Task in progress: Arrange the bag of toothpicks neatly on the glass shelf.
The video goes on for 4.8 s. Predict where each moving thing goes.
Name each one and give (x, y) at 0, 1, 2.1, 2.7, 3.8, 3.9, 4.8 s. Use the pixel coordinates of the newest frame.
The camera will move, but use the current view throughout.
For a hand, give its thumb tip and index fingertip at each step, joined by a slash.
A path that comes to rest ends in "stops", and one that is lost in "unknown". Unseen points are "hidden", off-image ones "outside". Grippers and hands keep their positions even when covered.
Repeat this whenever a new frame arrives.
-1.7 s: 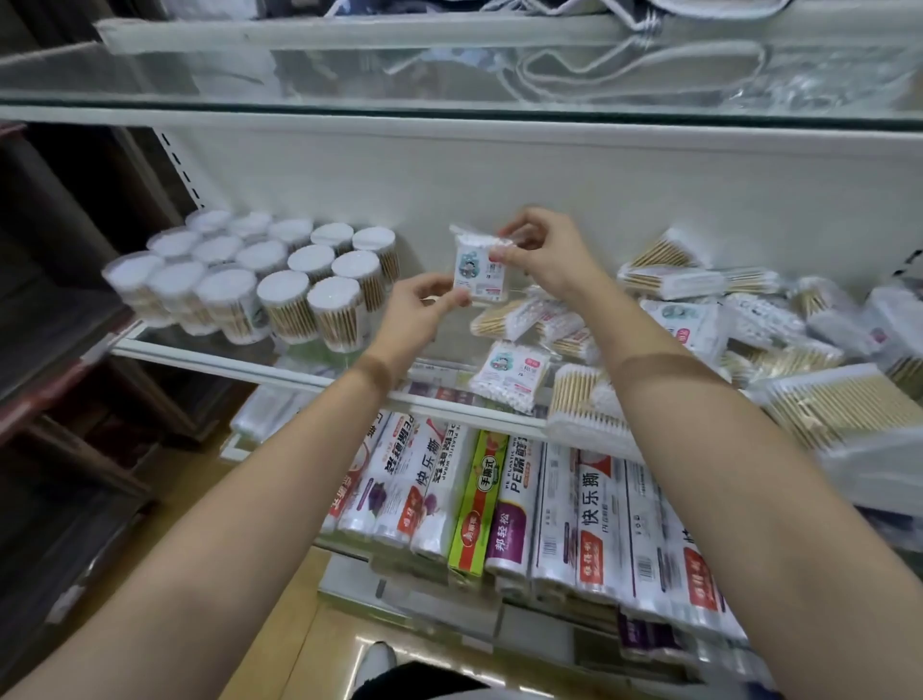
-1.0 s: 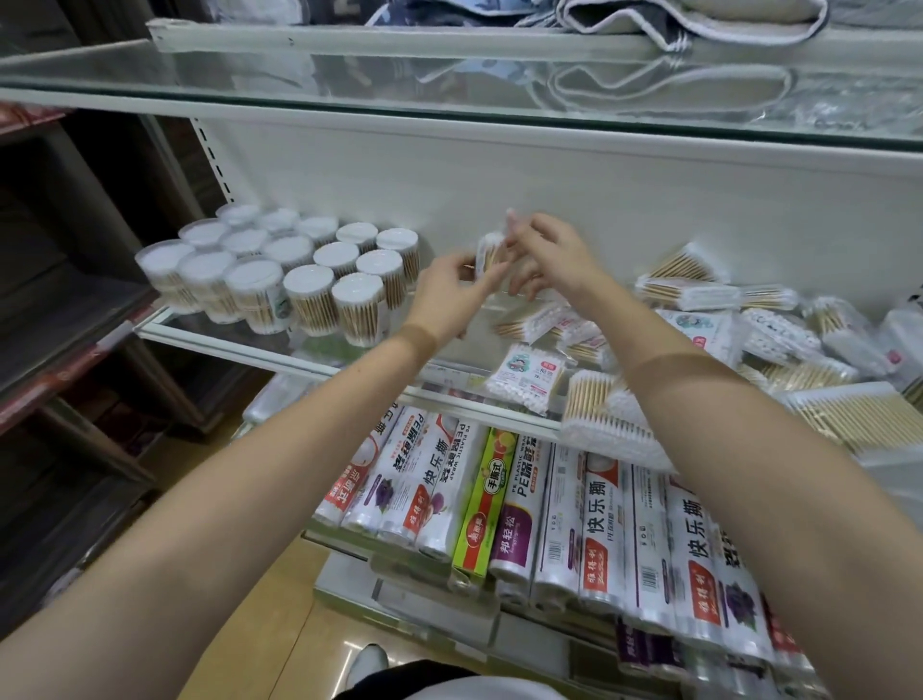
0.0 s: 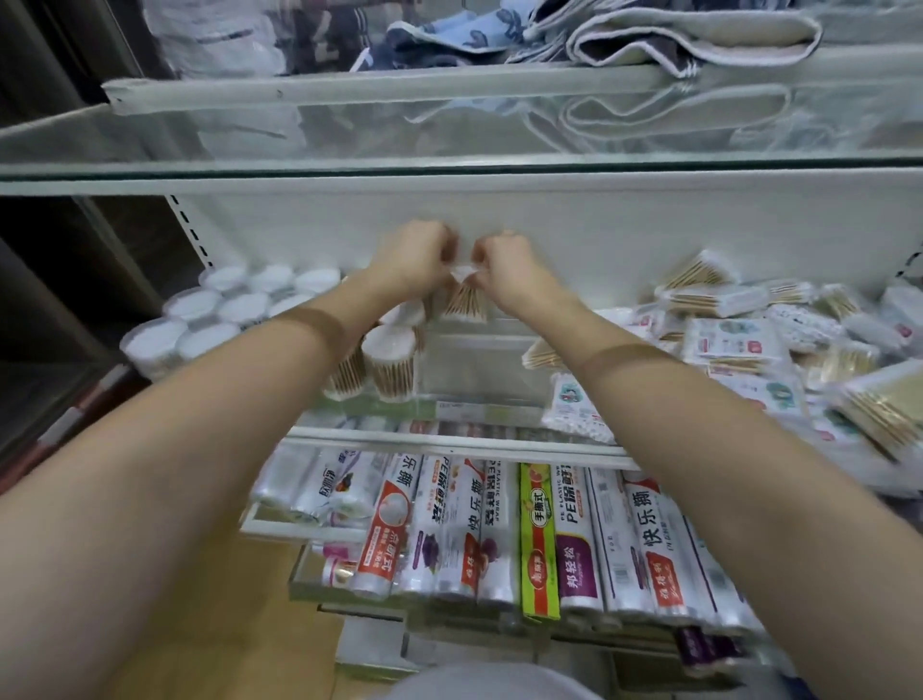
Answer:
small clear bag of cotton-tipped sticks: (463, 296) (485, 288) stops
small clear bag of cotton-tipped sticks: (542, 354) (566, 342) (508, 316) (505, 324) (514, 300) (513, 301) (525, 294)
left hand: (455, 282)/(446, 269) (540, 375)/(562, 324) (523, 350)/(518, 339) (514, 346)/(490, 336) (516, 317)/(500, 318) (516, 316)/(501, 320) (534, 340)/(507, 279)
right hand: (468, 278)/(478, 266) (615, 342)/(562, 326) (540, 310)/(545, 306) (523, 315)/(543, 316) (531, 290)/(527, 292) (532, 294)/(526, 295) (545, 279)/(518, 289)

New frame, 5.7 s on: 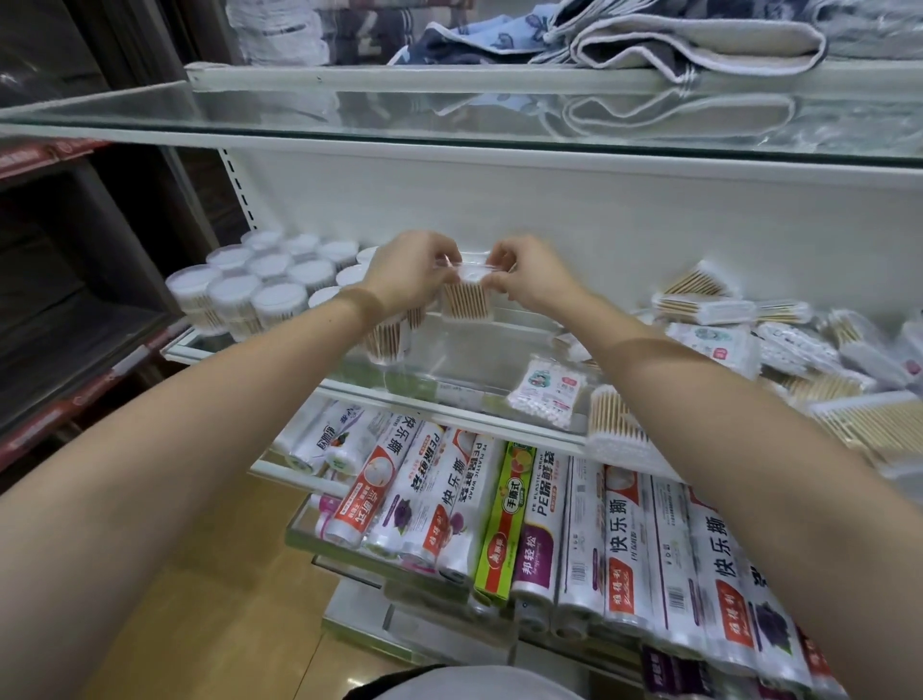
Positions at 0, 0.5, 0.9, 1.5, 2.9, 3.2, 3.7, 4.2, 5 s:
small clear bag of cotton-tipped sticks: (548, 391) (548, 391) (548, 391) (550, 398) (481, 310) (466, 311) (445, 342) (458, 347) (442, 342)
left hand: (460, 274)/(457, 263) (447, 275)/(445, 266) (464, 279)/(476, 254) (516, 382)/(516, 379) (491, 337)/(490, 324) (489, 337)/(488, 329) (485, 342)/(482, 338) (476, 333)/(478, 342) (460, 327)/(460, 341)
right hand: (480, 282)/(488, 273) (468, 280)/(484, 266) (482, 280)/(486, 259) (516, 384)/(544, 364) (491, 300)/(507, 302) (484, 301)/(509, 302) (487, 326)/(510, 324) (500, 322)/(532, 322) (508, 296)/(524, 315)

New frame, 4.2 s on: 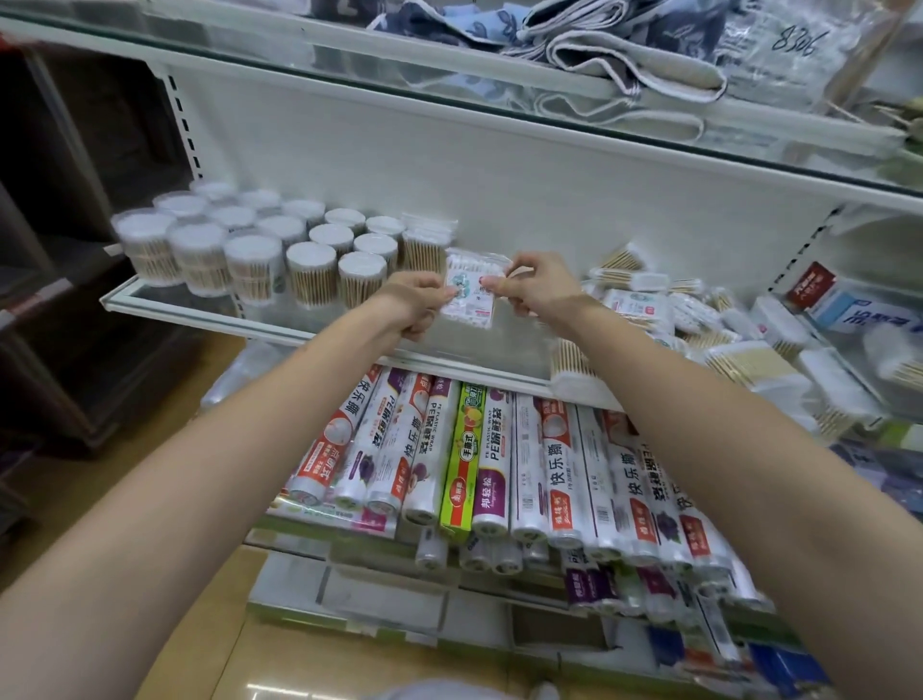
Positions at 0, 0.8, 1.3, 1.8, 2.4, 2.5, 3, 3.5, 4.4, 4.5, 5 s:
small clear bag of cotton-tipped sticks: (472, 289) (466, 281) (459, 273) (463, 269) (431, 254) (424, 247) (412, 240) (430, 252) stops
small clear bag of cotton-tipped sticks: hidden hidden hidden hidden (525, 267) (525, 267) (525, 267) (525, 267) (482, 279) (483, 285) (504, 283)
left hand: (455, 291)/(455, 300) (440, 286)/(441, 297) (437, 282)/(443, 279) (444, 269)/(428, 250) (419, 242)/(420, 236) (412, 237)/(421, 229) (397, 230)/(409, 233) (456, 242)/(466, 236) (472, 290)/(464, 279) (472, 294)/(463, 285) (485, 302)/(485, 309)
right hand: (478, 282)/(506, 282) (484, 260)/(496, 278) (483, 260)/(499, 270) (475, 257)/(480, 280) (446, 261)/(453, 251) (443, 256)/(450, 245) (431, 250)/(450, 244) (500, 260)/(508, 255) (510, 259)/(511, 267) (507, 266)/(512, 271) (507, 251)/(511, 253)

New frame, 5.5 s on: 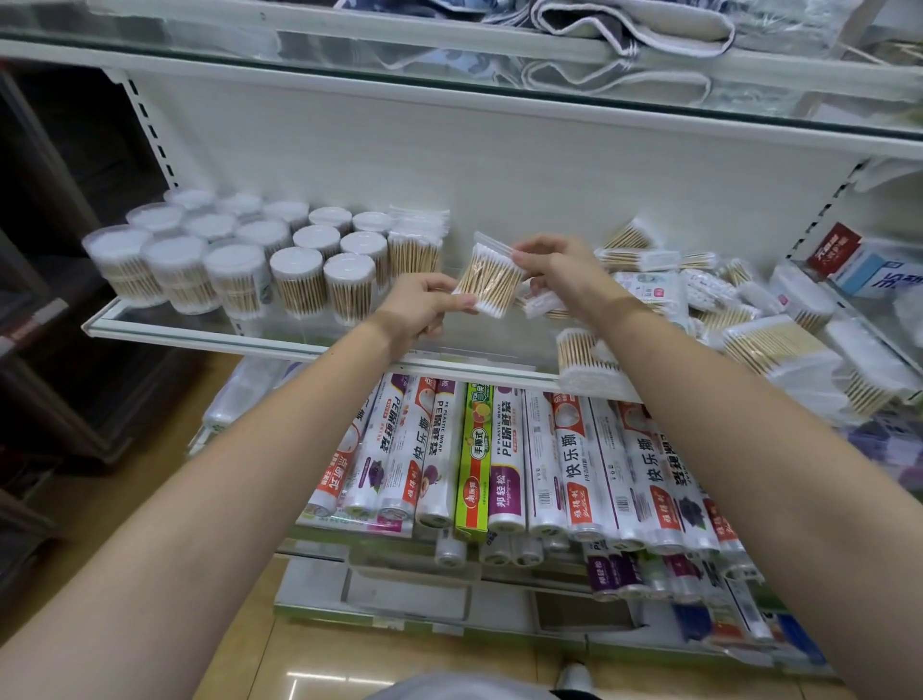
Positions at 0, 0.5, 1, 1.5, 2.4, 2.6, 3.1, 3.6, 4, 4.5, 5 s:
small clear bag of cotton-tipped sticks: (490, 277) (493, 281) (489, 281) (481, 275) (489, 285) (491, 291) (488, 287) (494, 281) (466, 255) (415, 246) (415, 256)
left hand: (471, 299)/(471, 300) (471, 305)/(471, 301) (469, 299)/(469, 308) (450, 273)/(464, 280) (476, 303)/(471, 313) (485, 318)/(468, 329) (480, 323)/(474, 309) (480, 307)/(460, 278) (485, 266)/(462, 265) (410, 238)/(404, 214) (397, 237)/(416, 228)
right hand: (512, 258)/(510, 256) (509, 259)/(509, 259) (507, 257)/(507, 264) (508, 243)/(510, 256) (508, 259)/(507, 250) (510, 259)/(507, 255) (505, 259)/(506, 256) (512, 252)/(515, 257) (474, 226)/(473, 237) (441, 260)/(453, 242) (440, 261)/(457, 240)

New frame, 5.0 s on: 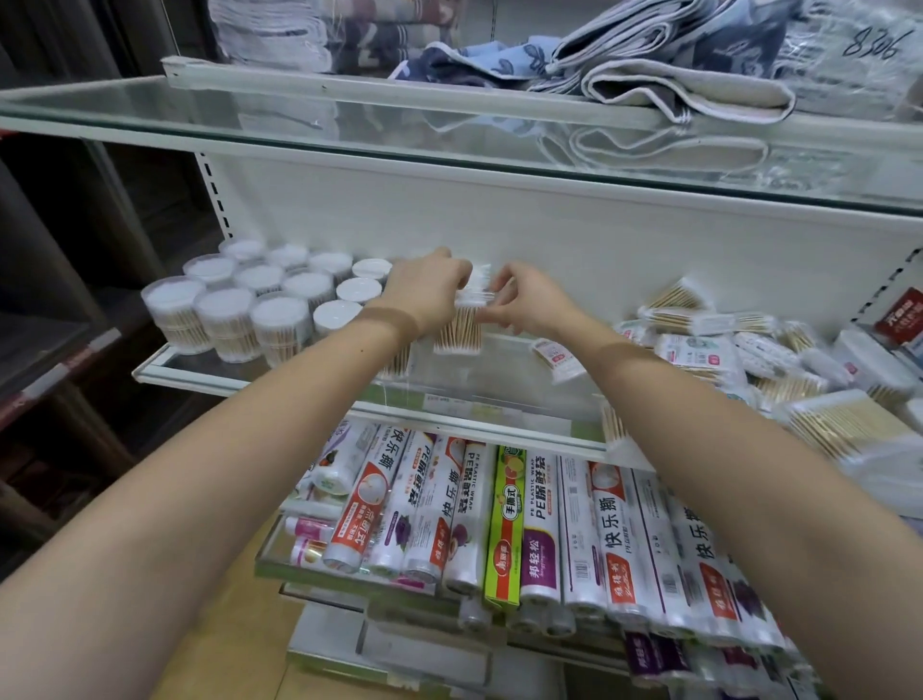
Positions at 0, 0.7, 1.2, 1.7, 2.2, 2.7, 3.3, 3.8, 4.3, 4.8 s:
small clear bag of cotton-tipped sticks: (560, 359) (558, 355) (553, 363) (561, 351) (564, 369) (562, 365) (556, 346) (556, 341) (558, 344) (540, 340)
left hand: (438, 293)/(458, 284) (538, 376)/(534, 342) (539, 392)/(519, 323) (542, 381)/(523, 362) (530, 409)/(546, 310) (539, 392)/(542, 312) (531, 373)/(530, 305) (530, 366)/(526, 299) (528, 372)/(535, 299) (537, 384)/(532, 306)
right hand: (480, 317)/(497, 296) (580, 385)/(551, 327) (586, 344)/(579, 332) (592, 359)/(582, 327) (590, 354)/(580, 334) (588, 350)/(587, 330) (570, 388)/(580, 306) (567, 379)/(580, 309) (565, 383)/(582, 310) (559, 393)/(568, 292)

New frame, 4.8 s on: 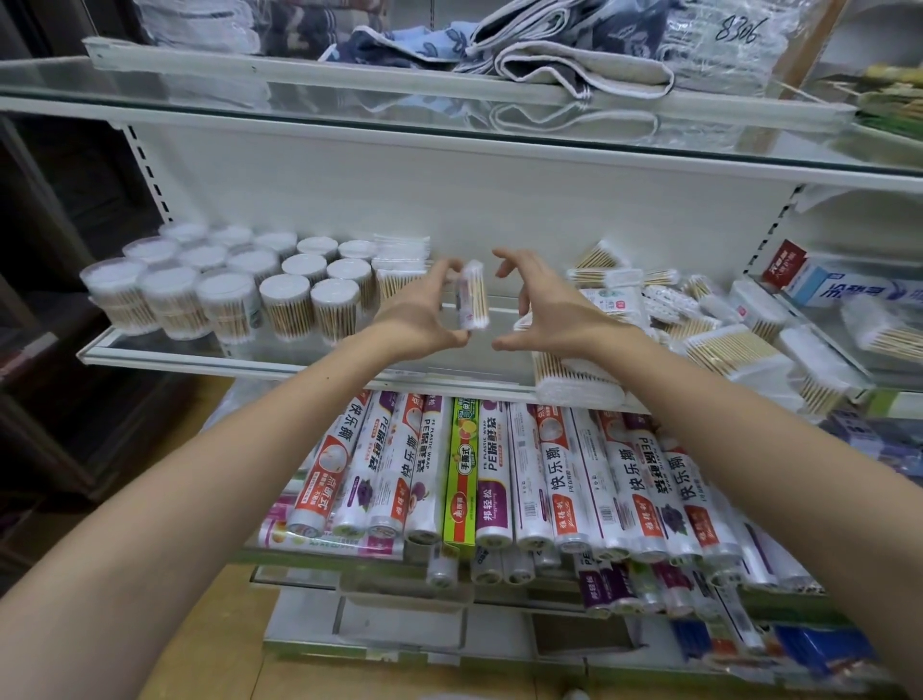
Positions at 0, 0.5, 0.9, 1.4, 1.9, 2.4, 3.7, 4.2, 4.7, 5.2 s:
small clear bag of cotton-tipped sticks: (472, 296) (486, 307) (490, 314) (469, 307) (411, 313) (406, 297) (400, 288) (400, 288) hidden hidden
small clear bag of cotton-tipped sticks: (606, 277) (606, 277) (606, 277) (606, 277) (606, 277) (606, 277) (605, 262) (556, 240) (521, 264) (532, 273)
left hand: (473, 338)/(465, 267) (490, 347)/(476, 277) (480, 352)/(476, 277) (464, 345)/(452, 273) (404, 317)/(395, 285) (388, 292)/(389, 269) (560, 286)/(563, 271) (508, 267)/(502, 243) (448, 272)/(443, 264) (476, 303)/(452, 279)
right hand: (492, 342)/(494, 252) (495, 346)/(499, 282) (507, 348)/(503, 286) (484, 339)/(483, 274) (420, 325)/(426, 284) (409, 309)/(439, 285) (612, 272)/(594, 261) (527, 240)/(518, 240) (470, 285)/(477, 284) (481, 286)/(482, 279)

